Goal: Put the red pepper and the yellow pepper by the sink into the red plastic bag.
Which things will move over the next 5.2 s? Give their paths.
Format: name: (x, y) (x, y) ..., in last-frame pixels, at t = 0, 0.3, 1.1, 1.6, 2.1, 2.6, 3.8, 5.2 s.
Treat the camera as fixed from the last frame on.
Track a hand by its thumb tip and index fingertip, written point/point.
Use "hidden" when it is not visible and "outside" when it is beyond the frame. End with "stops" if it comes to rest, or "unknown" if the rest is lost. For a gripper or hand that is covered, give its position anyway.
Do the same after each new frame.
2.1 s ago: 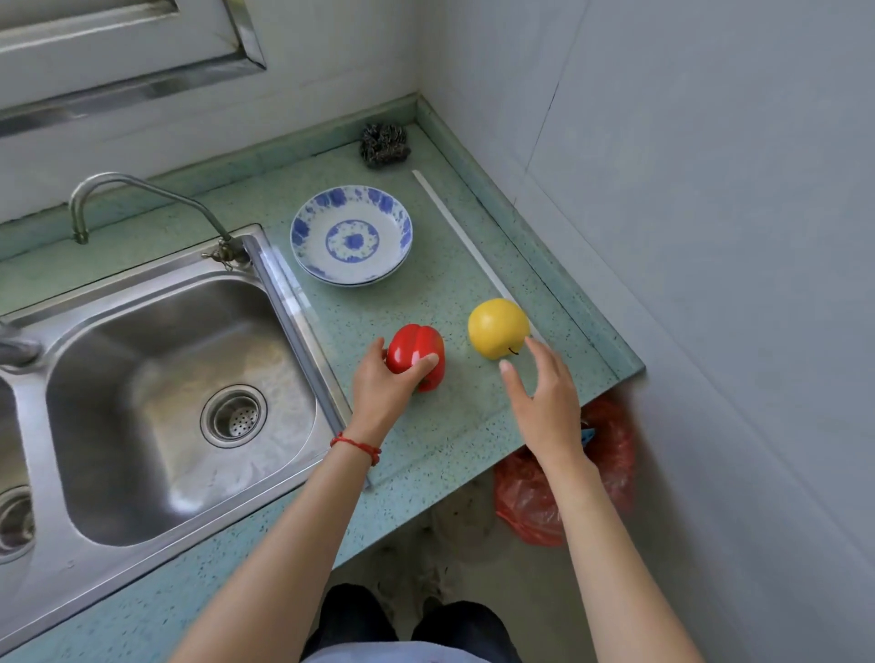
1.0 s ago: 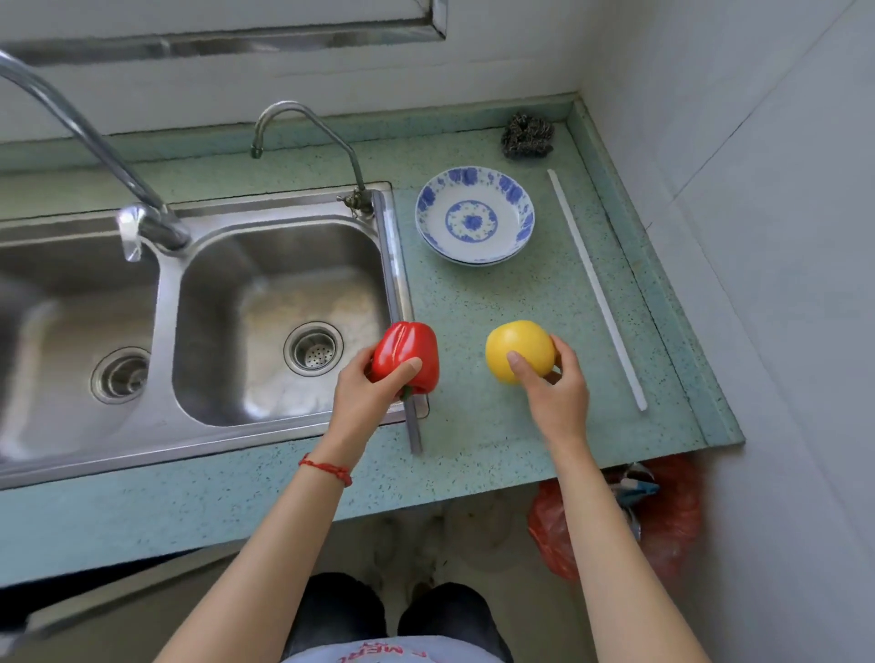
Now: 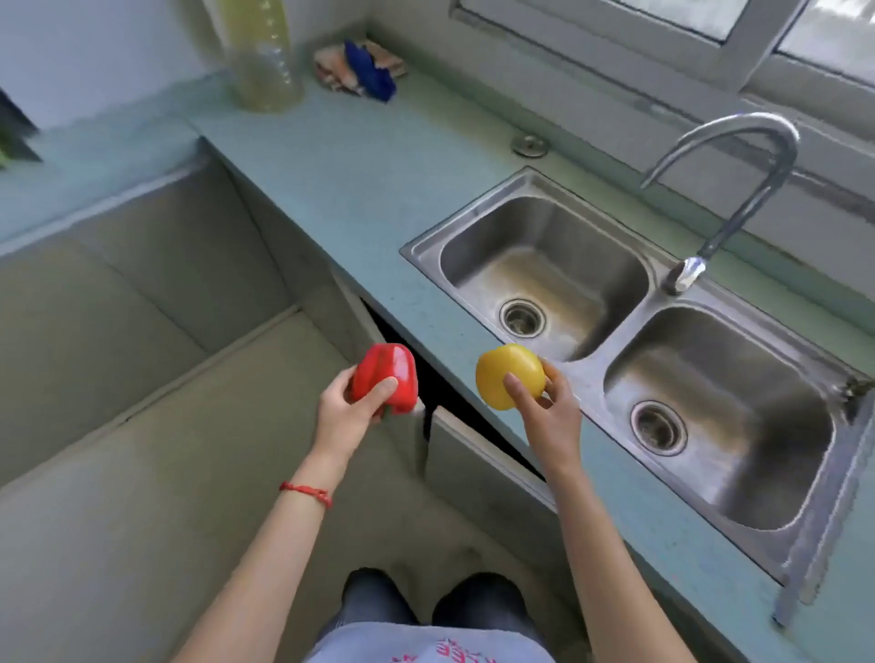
red bell pepper: (387, 376) (250, 412) outside outside outside outside outside outside
round yellow fruit (yellow pepper): (510, 376) (367, 350) outside outside outside outside outside outside
left hand: (398, 379)/(380, 366) (247, 408)/(237, 406) outside outside outside outside outside outside
right hand: (504, 374)/(529, 355) (358, 354)/(376, 326) outside outside outside outside outside outside

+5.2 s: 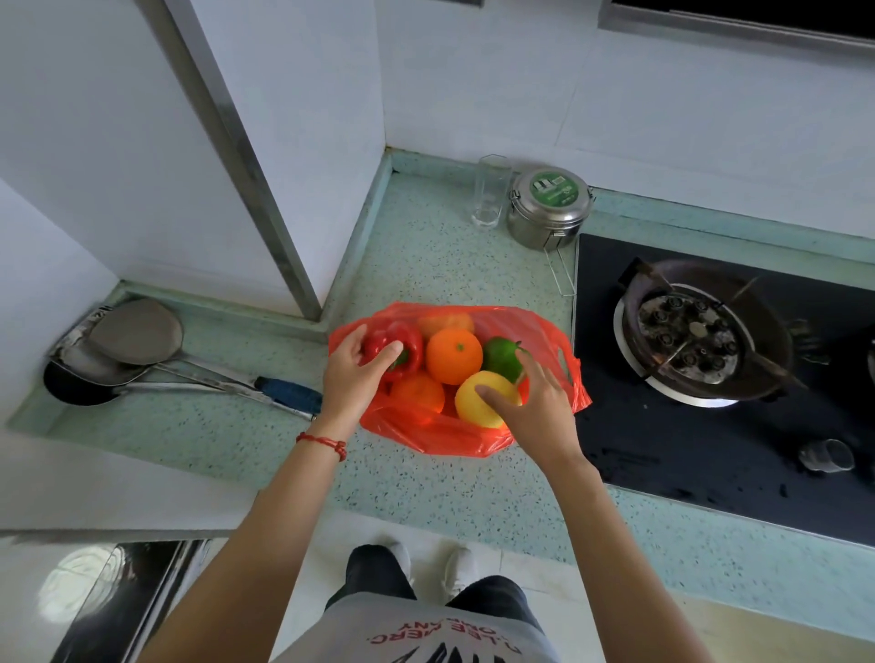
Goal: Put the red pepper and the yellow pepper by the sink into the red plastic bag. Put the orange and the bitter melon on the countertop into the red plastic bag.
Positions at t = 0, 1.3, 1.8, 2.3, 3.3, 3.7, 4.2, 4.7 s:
round yellow fruit (yellow pepper): (487, 399) (468, 418) stops
left hand: (403, 341)/(375, 325) (449, 473)/(447, 433) outside/(657, 624) outside outside outside outside outside
right hand: (478, 383)/(516, 345) (535, 527)/(578, 506) outside outside outside outside outside outside

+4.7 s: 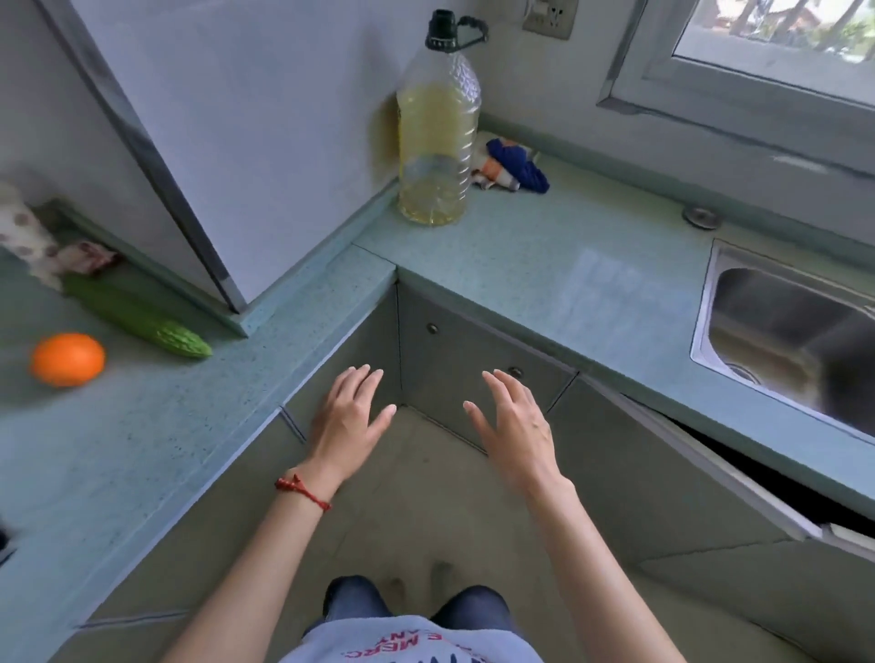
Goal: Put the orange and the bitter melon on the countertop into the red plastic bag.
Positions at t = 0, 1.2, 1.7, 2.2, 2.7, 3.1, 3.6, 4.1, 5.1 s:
orange: (67, 360) (67, 360) (67, 360) (72, 355) (57, 362) outside outside hidden hidden
green bitter melon: (137, 316) (137, 316) (137, 316) (143, 316) (146, 322) (60, 346) outside outside hidden
left hand: (390, 402)/(374, 370) (91, 476)/(43, 468) (68, 378)/(16, 374) (77, 339)/(28, 356) (53, 339)/(25, 360) outside outside unknown
right hand: (469, 398)/(486, 363) (181, 396)/(184, 360) (133, 330)/(139, 306) (108, 313)/(131, 292) (109, 312)/(125, 302) (33, 340)/(38, 339) outside unknown

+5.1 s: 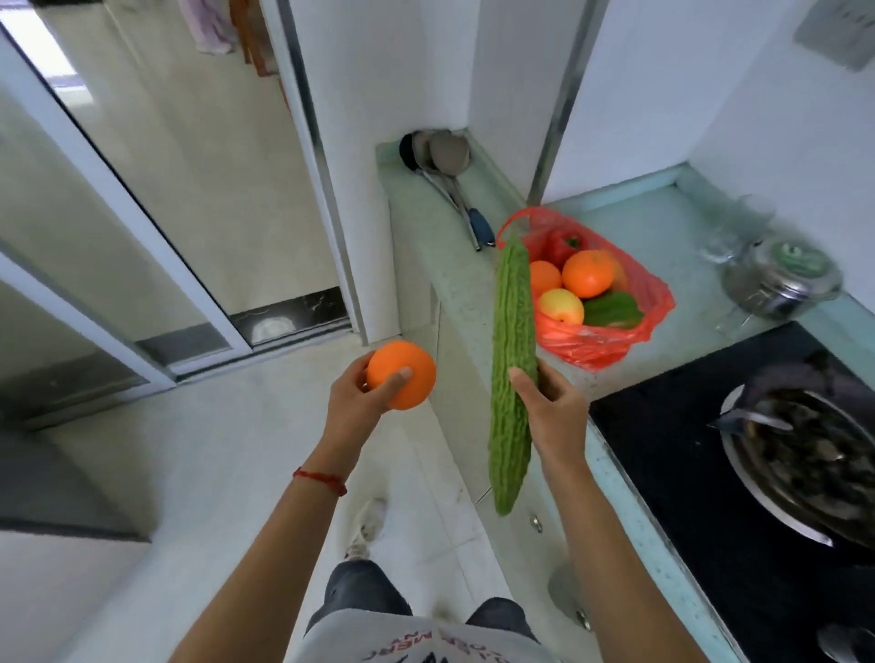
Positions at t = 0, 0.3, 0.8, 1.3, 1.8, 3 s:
orange: (401, 375) (446, 290) (531, 259) (549, 250) (559, 253) (557, 254)
green bitter melon: (511, 375) (552, 335) (612, 317) (631, 298) (618, 301) (604, 317)
left hand: (411, 369)/(389, 349) (454, 282)/(447, 272) (544, 253)/(535, 244) (564, 246)/(553, 235) (572, 259)/(572, 235) (568, 256)/(565, 231)
right hand: (510, 368)/(512, 356) (547, 322)/(562, 312) (609, 293)/(621, 290) (631, 270)/(644, 271) (618, 269)/(617, 276) (603, 277)/(637, 293)

